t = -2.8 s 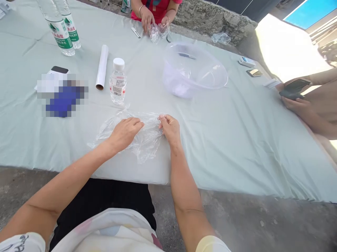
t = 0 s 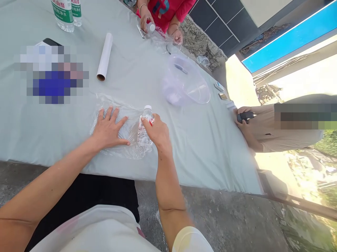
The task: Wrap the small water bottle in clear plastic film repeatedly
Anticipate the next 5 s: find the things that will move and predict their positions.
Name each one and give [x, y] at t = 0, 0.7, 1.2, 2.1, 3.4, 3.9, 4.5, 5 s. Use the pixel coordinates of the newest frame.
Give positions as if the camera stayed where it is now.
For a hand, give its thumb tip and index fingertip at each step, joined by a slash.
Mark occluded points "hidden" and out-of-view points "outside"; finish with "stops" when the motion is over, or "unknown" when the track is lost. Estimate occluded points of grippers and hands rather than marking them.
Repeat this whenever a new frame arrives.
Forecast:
small water bottle with red label: [145, 127] [143, 127] [143, 127] [143, 127] [129, 123] [111, 123] [81, 131] [76, 131]
sheet of clear plastic film: [122, 131] [115, 131] [123, 131] [124, 129] [114, 130] [99, 128] [79, 128] [78, 132]
left hand: [129, 142]/[126, 117] [108, 88]/[108, 81] [139, 105]/[140, 107] [150, 106]/[153, 107] [123, 123]/[127, 117] [78, 108]/[85, 105] [101, 151]/[84, 128] [60, 146]/[65, 123]
right hand: [143, 118]/[150, 116] [149, 135]/[151, 139] [153, 136]/[153, 139] [149, 142]/[150, 137] [143, 132]/[147, 125] [102, 151]/[99, 140] [100, 114]/[92, 113] [100, 103]/[93, 104]

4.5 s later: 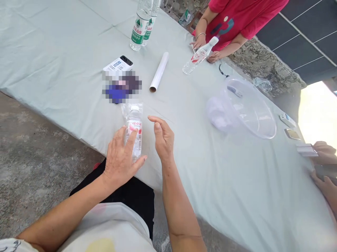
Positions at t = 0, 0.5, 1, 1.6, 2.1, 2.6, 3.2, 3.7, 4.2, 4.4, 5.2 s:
small water bottle with red label: [134, 131] [129, 131] [192, 135] [200, 78] [220, 49] stops
sheet of clear plastic film: [133, 128] [127, 131] [187, 136] [198, 79] [220, 49] stops
sheet of clear plastic film: hidden hidden hidden hidden hidden hidden [189, 120] [178, 116] [174, 124] [173, 128] [172, 144]
left hand: [142, 153]/[136, 129] [118, 139]/[123, 121] [169, 118]/[176, 124] [175, 128]/[180, 122] [175, 129]/[179, 124] [177, 127]/[179, 124] [187, 128]/[187, 113] [177, 114]/[174, 118] [180, 121]/[174, 116] [170, 117]/[167, 112] [182, 148]/[182, 154]
right hand: [155, 121]/[147, 118] [155, 111]/[146, 110] [225, 130]/[221, 129] [222, 51]/[220, 60] [244, 77]/[244, 78] unknown

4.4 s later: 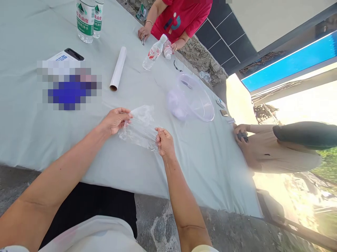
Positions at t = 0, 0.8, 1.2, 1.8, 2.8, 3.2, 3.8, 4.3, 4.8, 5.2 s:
small water bottle with red label: [154, 52] [154, 52] [154, 52] [154, 52] [154, 54] [154, 61] [164, 125] [158, 137] [141, 140] [125, 131]
sheet of clear plastic film: [141, 127] [142, 142] [148, 146] [148, 149] [144, 143] [144, 143] [144, 143] [144, 143] [144, 143] [140, 142]
left hand: [134, 117]/[130, 113] [149, 146]/[151, 151] [143, 156]/[149, 150] [143, 158]/[149, 153] [150, 155]/[149, 132] [148, 156]/[150, 131] [150, 165]/[159, 133] [144, 146]/[147, 118] [128, 140]/[142, 115] [108, 122]/[113, 112]
right hand: [157, 127]/[155, 131] [160, 138]/[162, 129] [169, 128]/[172, 128] [140, 123]/[145, 122] [146, 54]/[158, 48] [145, 61]/[153, 59] [175, 119]/[160, 120] [166, 130]/[159, 131] [143, 134]/[141, 136] [129, 136]/[138, 128]

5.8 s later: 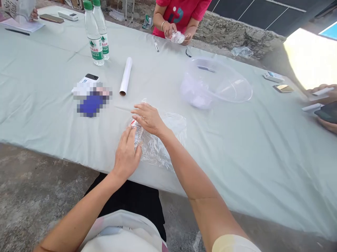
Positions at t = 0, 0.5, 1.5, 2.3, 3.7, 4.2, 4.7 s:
small water bottle with red label: [136, 126] [155, 131] [181, 132] [180, 125] hidden [164, 63] [161, 64]
sheet of clear plastic film: [158, 138] [166, 135] [179, 135] [177, 123] hidden [164, 62] [160, 63]
left hand: [138, 145]/[138, 129] [179, 176]/[179, 158] [186, 159]/[186, 148] [191, 134]/[180, 121] [141, 110]/[145, 109] stops
right hand: [134, 115]/[131, 113] [166, 125]/[160, 120] [203, 135]/[197, 131] [169, 144]/[179, 131] unknown

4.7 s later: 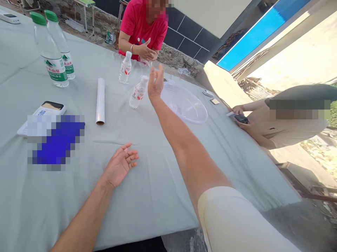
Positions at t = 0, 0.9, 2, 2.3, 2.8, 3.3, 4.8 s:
small water bottle with red label: [125, 68] [124, 69] [138, 170] [141, 166] [120, 159] [114, 164] hidden
sheet of clear plastic film: [147, 56] [147, 56] [147, 56] [147, 56] [171, 114] [180, 111] [169, 146]
crumpled clear plastic film: hidden hidden hidden hidden hidden [201, 104] [199, 96]
left hand: [129, 148]/[131, 145] [126, 147]/[130, 143] [147, 176]/[143, 152] [148, 171]/[143, 161] [126, 150]/[110, 137] [123, 153]/[114, 141] [201, 105]/[195, 99]
right hand: [153, 69]/[156, 63] [126, 63]/[127, 53] [138, 158]/[150, 154] [176, 101]/[175, 108] [169, 119]/[173, 119] [195, 116]/[195, 112] [196, 152]/[192, 148]

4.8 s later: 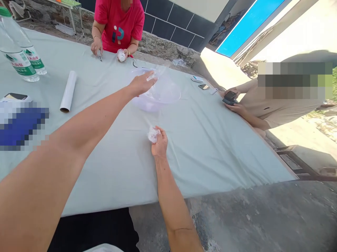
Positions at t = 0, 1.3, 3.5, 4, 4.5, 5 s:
sheet of clear plastic film: [154, 134] [125, 133] [118, 144] [136, 151] [138, 155] [126, 146]
crumpled clear plastic film: [156, 75] [159, 94] stops
left hand: [153, 82]/[151, 78] [116, 139]/[116, 141] [103, 139]/[98, 143] [125, 146]/[115, 149] [121, 142]/[123, 147] [120, 138]/[116, 143]
right hand: [156, 130]/[155, 127] [122, 147]/[124, 147] [134, 150]/[130, 150] [129, 148]/[130, 148] [131, 147]/[130, 150] [134, 145]/[137, 149]

